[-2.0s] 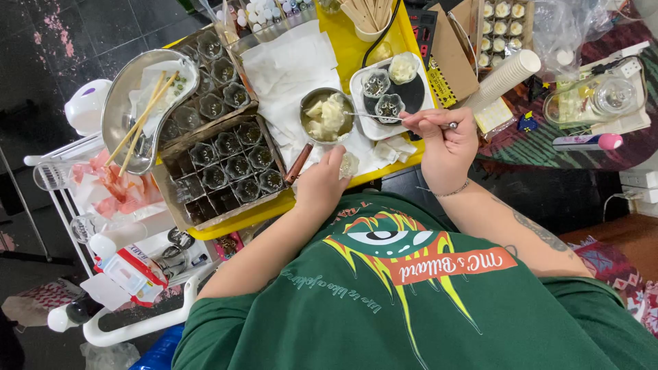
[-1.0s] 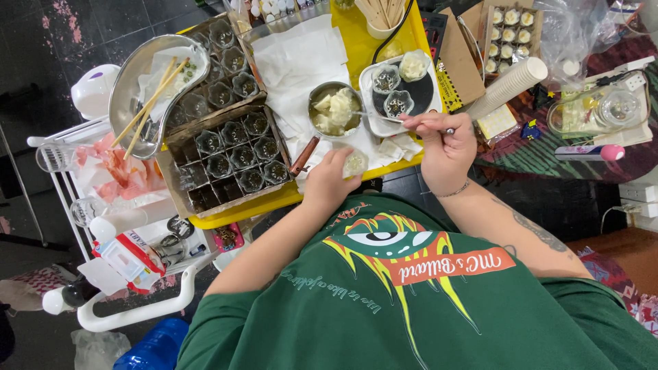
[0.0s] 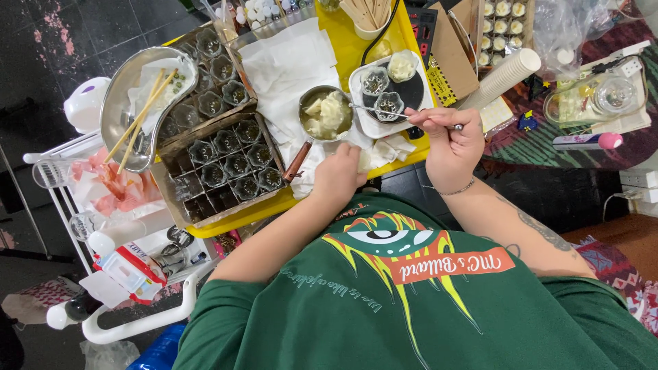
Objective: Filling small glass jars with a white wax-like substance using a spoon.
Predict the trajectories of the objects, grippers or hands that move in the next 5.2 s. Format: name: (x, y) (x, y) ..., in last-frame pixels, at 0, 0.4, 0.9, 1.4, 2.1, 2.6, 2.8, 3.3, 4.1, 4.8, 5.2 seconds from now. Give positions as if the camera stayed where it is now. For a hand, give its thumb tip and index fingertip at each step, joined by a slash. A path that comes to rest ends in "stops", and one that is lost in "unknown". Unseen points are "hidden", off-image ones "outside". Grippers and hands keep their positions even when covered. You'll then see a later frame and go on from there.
long metal spoon: (401, 115) (399, 128) (387, 155) (387, 158) (383, 156) (383, 156) (383, 157) (385, 156) (388, 155) (405, 130) (413, 164)
small flower-shaped glass jar: (360, 161) (341, 170) (373, 129) (423, 103) (418, 103) (421, 97) stops
small flower-shaped glass jar: (402, 67) (402, 67) (402, 67) (402, 67) (402, 67) (402, 67) (397, 74) (399, 77) (400, 74) (331, 150) (348, 167)
left hand: (364, 177)/(358, 153) (347, 188)/(336, 154) (364, 152)/(368, 109) (400, 127)/(412, 93) (400, 126)/(409, 96) (403, 111)/(420, 70) (380, 95)/(401, 58) (381, 100)/(380, 74) (387, 94)/(382, 70) (333, 171)/(326, 137) (350, 185)/(343, 158)
right hand: (429, 118)/(440, 120) (428, 134)/(438, 137) (413, 168)/(415, 171) (405, 174)/(412, 174) (406, 175)/(413, 174) (406, 173)/(413, 174) (408, 174)/(414, 174) (409, 173)/(415, 175) (412, 171)/(416, 173) (435, 139)/(443, 141) (428, 169)/(428, 179)

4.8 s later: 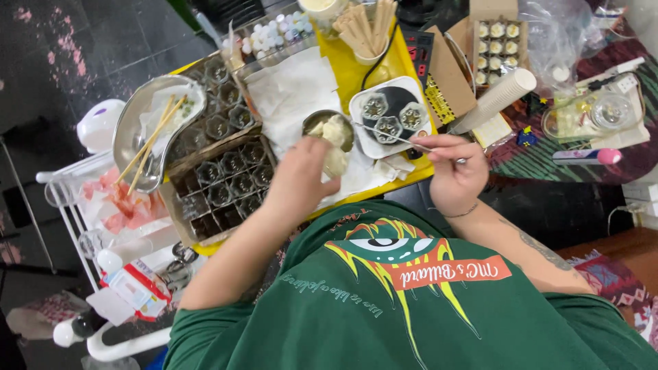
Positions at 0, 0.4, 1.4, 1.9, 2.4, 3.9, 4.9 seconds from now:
long metal spoon: (405, 142) (413, 174) (382, 185) (383, 187) (373, 183) (377, 186) (361, 154)
small flower-shaped glass jar: (334, 161) (351, 177) (359, 173) (360, 173) (360, 176) (362, 175) (313, 157)
left hand: (336, 181)/(329, 149) (352, 194)/(346, 168) (364, 185)/(354, 164) (365, 185)/(355, 162) (367, 188)/(355, 166) (367, 188)/(360, 164) (322, 175)/(306, 150)
right hand: (434, 151)/(442, 152) (428, 179)/(428, 188) (393, 190)/(392, 187) (394, 190)/(397, 189) (380, 184)/(383, 182) (389, 191)/(389, 191) (389, 148)/(398, 147)

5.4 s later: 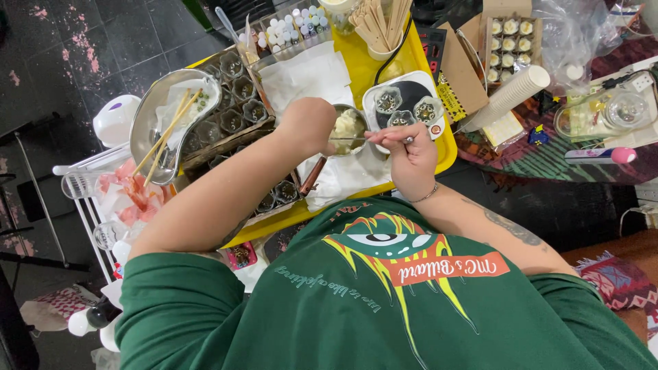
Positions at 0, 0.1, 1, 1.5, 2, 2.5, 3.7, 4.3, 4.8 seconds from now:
long metal spoon: (362, 139) (362, 138) (377, 146) (386, 153) (391, 172) (385, 162) (410, 145) (408, 151) (377, 171)
small flower-shaped glass jar: (328, 146) (329, 145) (332, 135) (336, 127) (334, 117) (337, 119) (399, 166) (368, 175) (388, 68)
left hand: (325, 155)/(318, 134) (323, 155)/(317, 133) (329, 144)/(321, 117) (333, 136)/(317, 112) (327, 134)/(315, 112) (332, 135)/(321, 112) (394, 180)/(389, 165) (368, 187)/(357, 167) (365, 93)/(360, 49)
right hand: (387, 136)/(393, 137) (389, 137)/(394, 138) (402, 148)/(407, 149) (410, 165)/(417, 167) (409, 191)/(410, 192) (403, 192)/(391, 190) (438, 154)/(438, 154) (436, 160)/(437, 160) (407, 182)/(401, 185)

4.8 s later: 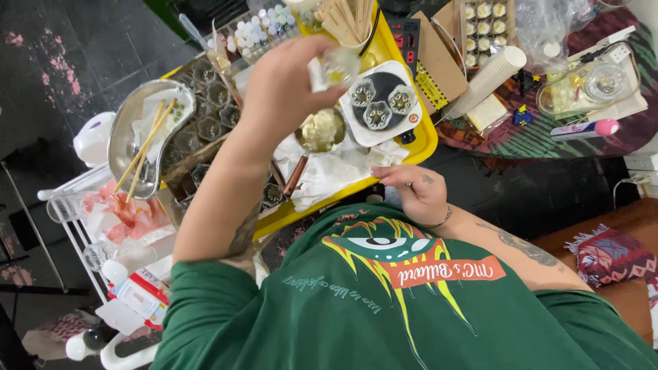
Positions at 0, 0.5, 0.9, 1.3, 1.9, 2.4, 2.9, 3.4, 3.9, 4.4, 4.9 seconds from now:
long metal spoon: (362, 169) (355, 165) (355, 164) (356, 159) (360, 164) (355, 169) (363, 163) (383, 165) (387, 159) (388, 164) (406, 144)
small flower-shaped glass jar: (338, 67) (387, 70) (386, 78) (382, 76) (383, 78) (423, 56) stops
left hand: (340, 91)/(331, 47) (377, 91)/(385, 62) (377, 100)/(385, 70) (374, 97)/(385, 67) (379, 94)/(390, 62) (372, 76)/(361, 42) (304, 151)/(299, 138) (313, 151)/(307, 134) (311, 156)/(305, 140) stops
right hand: (393, 177)/(387, 181) (385, 177)/(381, 180) (385, 175)/(379, 178) (385, 171)/(380, 173) (391, 184)/(375, 185) (372, 202)/(364, 194) (369, 187)/(375, 183) (392, 199)/(400, 191) (400, 188)/(392, 184) (391, 198)/(391, 191) (428, 156)/(421, 153)

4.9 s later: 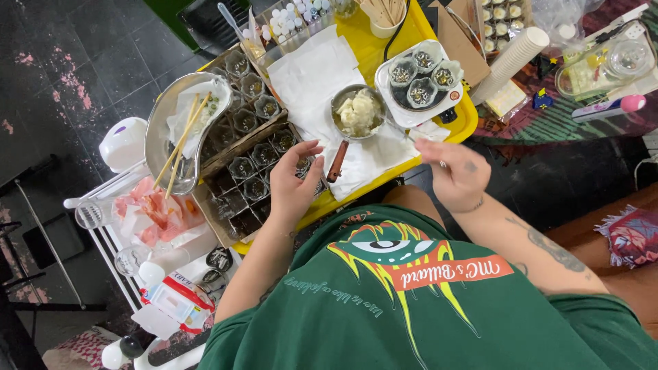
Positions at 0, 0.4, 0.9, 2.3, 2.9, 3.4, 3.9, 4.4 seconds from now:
long metal spoon: (411, 141) (388, 135) (402, 144) (391, 146) (444, 142) (428, 59) (408, 44) (374, 50)
left hand: (321, 160)/(314, 144) (318, 163)/(311, 146) (313, 163)/(307, 147) (316, 162)/(309, 146) (317, 157)/(311, 143) (364, 110)/(352, 88) (374, 101)/(362, 78) (375, 103)/(363, 81)
right hand: (435, 151)/(427, 149) (398, 139)/(399, 134) (422, 161)/(416, 160) (396, 167)/(405, 163) (472, 146)/(484, 152) (450, 51)/(448, 50) (421, 33)/(419, 34) (379, 32)/(374, 32)

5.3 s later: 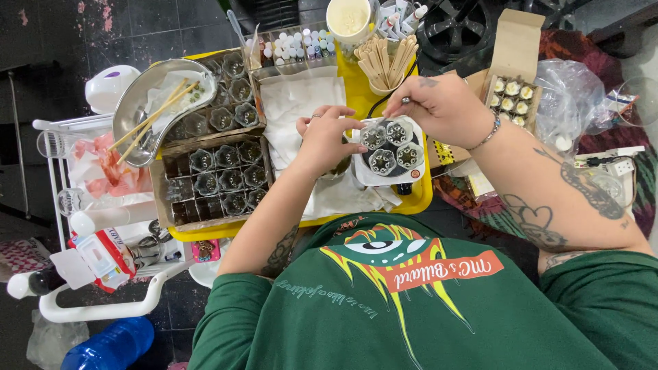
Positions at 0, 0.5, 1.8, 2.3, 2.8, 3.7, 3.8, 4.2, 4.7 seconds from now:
long metal spoon: (389, 115) (396, 116) (396, 119) (392, 118) (391, 114) (393, 124) (392, 129) (389, 129) (389, 111)
right hand: (398, 108)/(392, 109) (409, 113)/(409, 108) (411, 116)/(407, 114) (409, 110)/(400, 110) (405, 97)/(399, 97) (406, 119)/(406, 115) (402, 129)/(403, 124) (400, 129)/(399, 126) (413, 96)/(399, 97)

